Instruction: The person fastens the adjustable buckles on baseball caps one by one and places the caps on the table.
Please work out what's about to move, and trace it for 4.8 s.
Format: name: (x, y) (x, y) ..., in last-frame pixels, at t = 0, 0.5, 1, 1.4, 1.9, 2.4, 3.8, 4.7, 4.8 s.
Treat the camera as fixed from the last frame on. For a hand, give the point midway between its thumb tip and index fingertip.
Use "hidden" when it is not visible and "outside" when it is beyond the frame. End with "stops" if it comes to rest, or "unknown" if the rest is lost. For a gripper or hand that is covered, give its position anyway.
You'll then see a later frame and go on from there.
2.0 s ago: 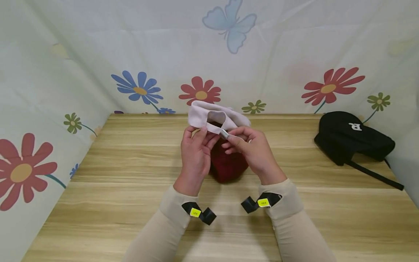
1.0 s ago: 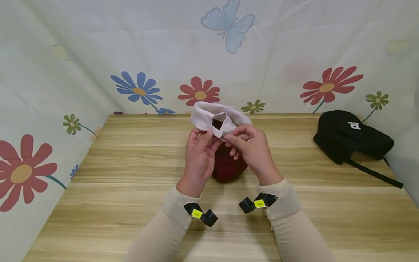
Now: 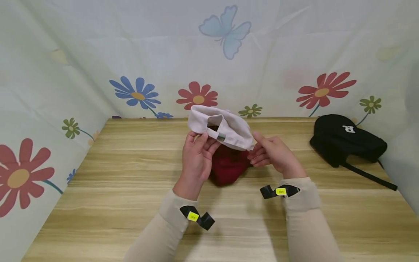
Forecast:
pale pink COLORADO baseball cap: (221, 125) (219, 131) (220, 127) (213, 125) (178, 129) (157, 141) (161, 146) (166, 148) (166, 148)
left hand: (202, 130) (201, 129) (186, 127) (178, 126) (150, 134) (129, 144) (130, 155) (154, 134) (161, 135)
right hand: (247, 143) (238, 140) (243, 137) (237, 133) (203, 131) (180, 142) (183, 148) (213, 139) (223, 140)

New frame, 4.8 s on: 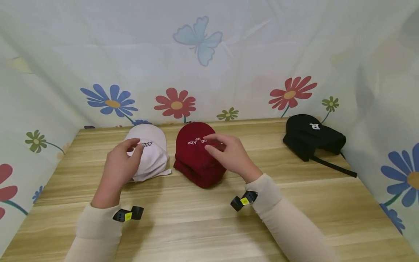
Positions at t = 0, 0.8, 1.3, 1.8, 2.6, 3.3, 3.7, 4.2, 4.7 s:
black baseball cap with white letter: (312, 135) (312, 135) (312, 135) (312, 135) (312, 135) (313, 136) (309, 136) (300, 137) (287, 137)
left hand: (139, 142) (193, 147) (216, 147) (237, 152) (255, 157) (262, 158) (262, 159) (260, 160) (258, 152)
right hand: (202, 143) (272, 148) (300, 148) (324, 146) (338, 145) (334, 140) (329, 139) (318, 130) (307, 129)

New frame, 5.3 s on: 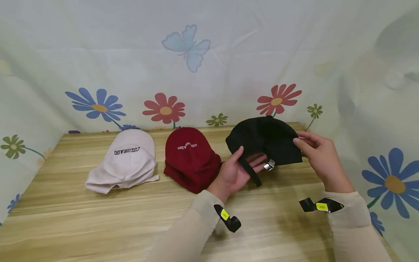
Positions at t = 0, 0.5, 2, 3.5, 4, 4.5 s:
black baseball cap with white letter: (265, 139) (268, 143) (266, 135) (238, 122) (232, 124) (231, 124)
left hand: (244, 145) (246, 138) (235, 145) (208, 132) (204, 139) (203, 140)
right hand: (288, 136) (267, 172) (280, 154) (249, 139) (241, 146) (237, 145)

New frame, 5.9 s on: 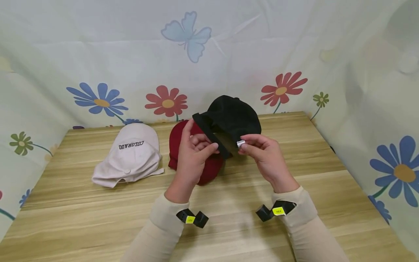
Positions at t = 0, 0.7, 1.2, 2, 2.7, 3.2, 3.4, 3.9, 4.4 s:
black baseball cap with white letter: (231, 119) (228, 125) (229, 125) (224, 130) stops
right hand: (237, 142) (235, 143) (236, 142) (226, 150) (224, 152) stops

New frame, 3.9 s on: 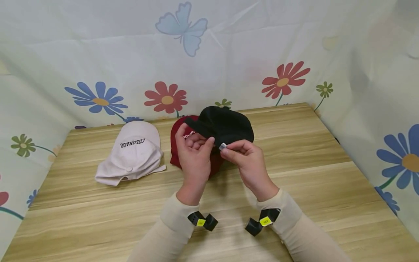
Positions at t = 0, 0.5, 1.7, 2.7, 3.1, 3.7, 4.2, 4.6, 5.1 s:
left hand: (198, 130) (202, 132) (206, 134) (203, 131) (204, 132) (205, 133) (205, 133) (206, 134) (213, 137)

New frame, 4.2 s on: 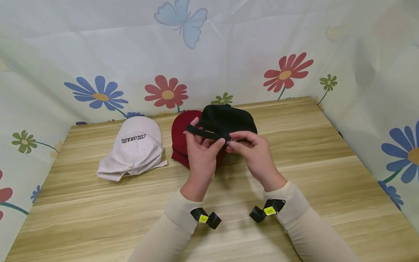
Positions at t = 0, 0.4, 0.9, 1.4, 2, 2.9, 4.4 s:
left hand: (206, 128) (208, 129) (214, 132) (212, 131) (209, 131) (198, 126) (201, 125)
right hand: (226, 139) (226, 141) (230, 144) (232, 144) (230, 145) (234, 147) (228, 152)

